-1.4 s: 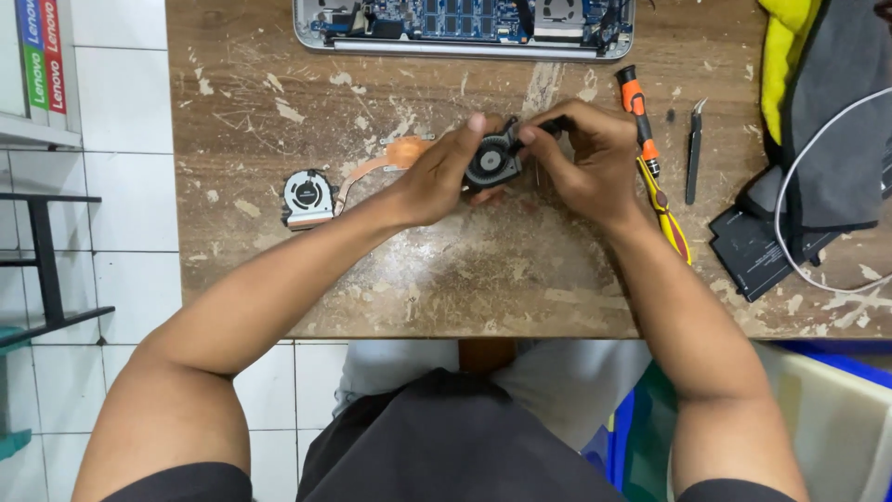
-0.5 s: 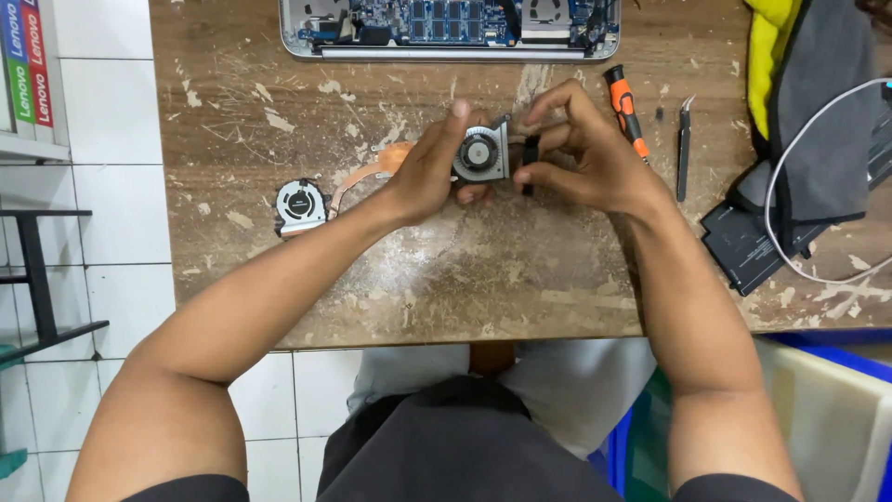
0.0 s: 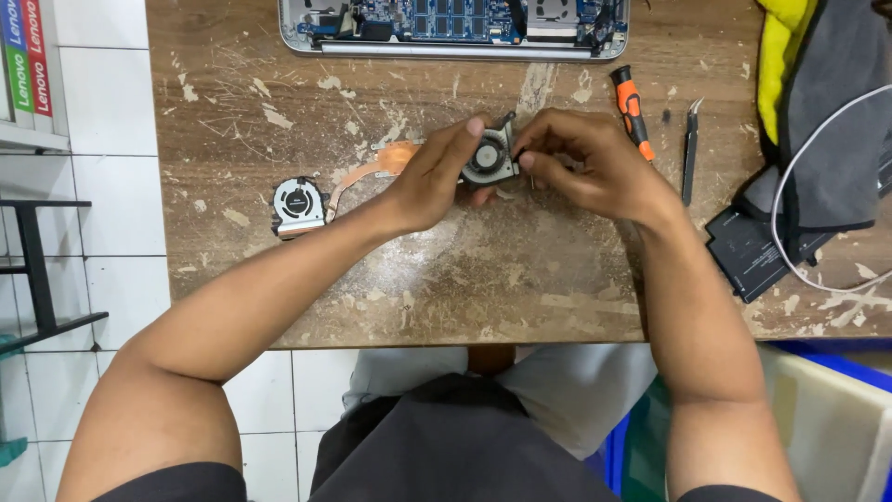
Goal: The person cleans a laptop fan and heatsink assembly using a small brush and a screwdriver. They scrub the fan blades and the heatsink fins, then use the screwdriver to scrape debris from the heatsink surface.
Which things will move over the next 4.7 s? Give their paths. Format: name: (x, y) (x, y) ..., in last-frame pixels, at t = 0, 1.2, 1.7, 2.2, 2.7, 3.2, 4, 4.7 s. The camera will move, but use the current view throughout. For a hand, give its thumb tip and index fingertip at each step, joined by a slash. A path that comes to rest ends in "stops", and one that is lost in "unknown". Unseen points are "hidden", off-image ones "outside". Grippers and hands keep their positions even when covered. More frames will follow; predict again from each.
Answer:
small open laptop blower fan: (488, 158) (498, 170) (501, 169) (503, 168) (498, 167) (502, 162) (519, 168) (516, 163)
small black brush: (521, 156) (542, 141) (551, 152) (555, 142) (551, 149) (547, 134) (557, 129) (554, 131)
left hand: (471, 120)/(504, 171) (494, 140)/(522, 169) (504, 156)/(509, 173) (511, 163)/(520, 169) (522, 183)/(511, 165) (488, 148)/(527, 151) (505, 184)/(536, 148) (510, 192)/(527, 114)
right hand: (523, 161)/(517, 152) (517, 154)/(516, 140) (521, 162)/(552, 136) (518, 147)/(553, 131) (515, 158)/(534, 143) (528, 147)/(522, 123) (533, 149)/(539, 127) (528, 142)/(534, 125)

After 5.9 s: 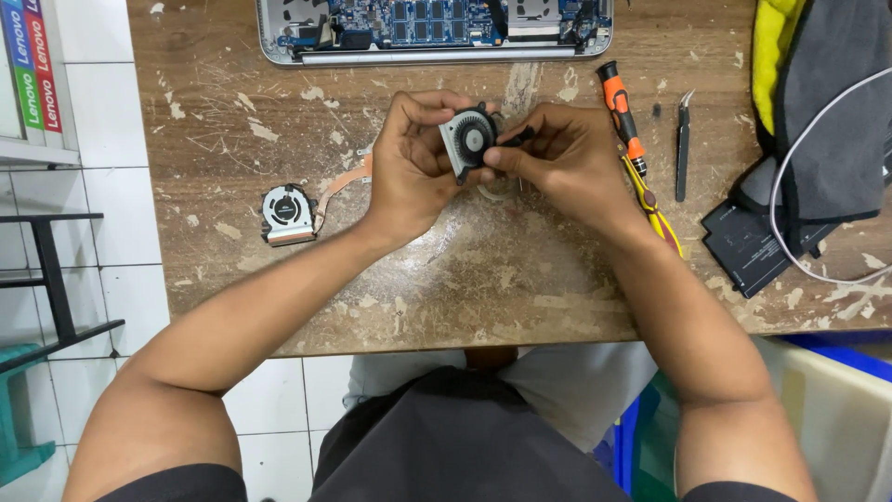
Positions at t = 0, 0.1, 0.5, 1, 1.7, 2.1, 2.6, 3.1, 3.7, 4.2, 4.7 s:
small open laptop blower fan: (472, 141) (471, 140) (485, 149) (486, 136) (491, 144) (486, 151) (478, 147) (477, 147) (475, 161) (473, 173) (468, 169)
small black brush: (516, 139) (511, 144) (523, 132) (527, 132) (539, 120) (536, 142) (531, 135) (533, 136) (535, 139) (536, 142) (515, 159)
left hand: (489, 175)/(444, 119) (485, 171)/(445, 121) (502, 180)/(473, 118) (492, 172)/(484, 83) (484, 164)/(504, 109) (466, 150)/(511, 108) (453, 125)/(501, 155) (452, 116)/(503, 163) (456, 124)/(513, 172) (459, 128)/(508, 195) (455, 123)/(503, 189)
right hand: (485, 156)/(501, 147) (479, 159)/(495, 152) (498, 145)/(501, 129) (506, 129)/(509, 123) (515, 120)/(519, 114) (503, 144)/(504, 135) (512, 124)/(511, 125) (507, 125)/(504, 126) (517, 116)/(514, 123) (512, 141)/(512, 140) (497, 149)/(500, 154)

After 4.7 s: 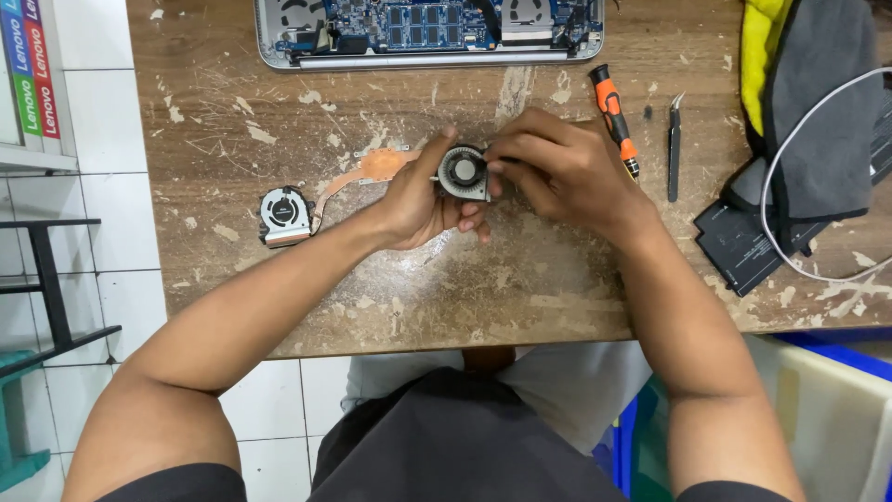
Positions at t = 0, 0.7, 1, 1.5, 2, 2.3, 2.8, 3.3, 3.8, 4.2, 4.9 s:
small open laptop blower fan: (464, 172) (472, 186) (473, 190) (476, 177) (480, 173) (481, 172) (479, 166) (481, 165) (477, 167) (476, 167) (473, 157)
small black brush: (510, 160) (502, 171) (504, 180) (512, 155) (502, 170) (506, 161) (492, 162) (515, 170) (521, 176) (528, 150) (521, 121)
left hand: (451, 126)/(499, 190) (461, 133)/(503, 192) (459, 138)/(504, 196) (457, 134)/(509, 184) (454, 135)/(512, 180) (452, 131)/(520, 177) (452, 130)/(518, 161) (458, 128)/(507, 181) (458, 132)/(504, 173) (462, 141)/(511, 163) (450, 128)/(512, 158)
right hand: (492, 151)/(495, 156) (477, 169)/(473, 170) (477, 177)/(472, 180) (491, 152)/(484, 156) (477, 162)/(472, 164) (478, 164)/(471, 161) (475, 179)/(479, 149) (514, 163)/(510, 167) (506, 179)/(510, 176) (516, 158)/(515, 148) (523, 138)/(534, 96)

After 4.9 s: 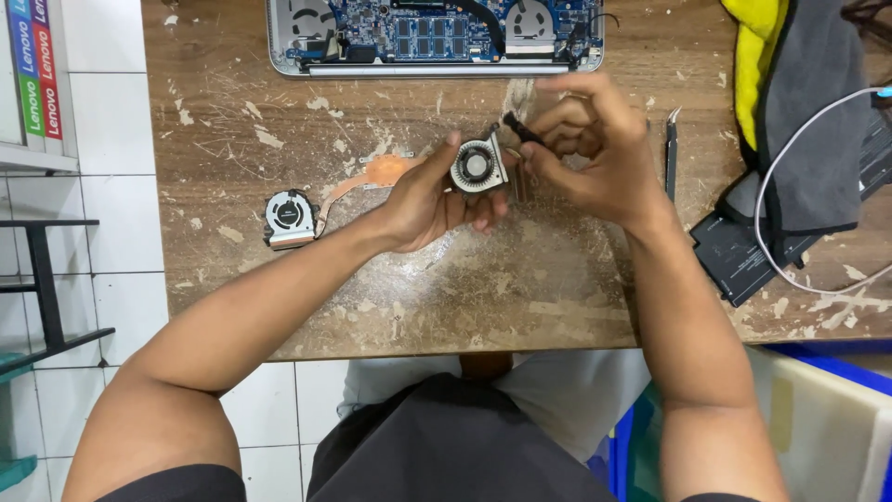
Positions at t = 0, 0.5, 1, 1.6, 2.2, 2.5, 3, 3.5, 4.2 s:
small open laptop blower fan: (477, 165) (481, 166) (477, 171) (477, 181) (469, 176) (470, 175) (473, 182) stops
small black brush: (524, 131) (530, 142) (517, 156) (518, 156) (513, 155) (518, 153) (529, 147) (522, 154) (513, 159)
left hand: (455, 136)/(514, 167) (459, 138)/(512, 151) (461, 137)/(506, 162) (466, 139)/(515, 175) (458, 130)/(497, 186) (458, 130)/(500, 185) (460, 139)/(502, 193) (463, 140)/(508, 194) (465, 143)/(513, 190)
right hand: (526, 148)/(537, 107) (516, 144)/(511, 138) (501, 154)/(499, 154) (502, 150)/(498, 153) (504, 150)/(502, 157) (509, 144)/(505, 152) (519, 138)/(514, 141) (509, 143)/(506, 146) (509, 148)/(511, 150)

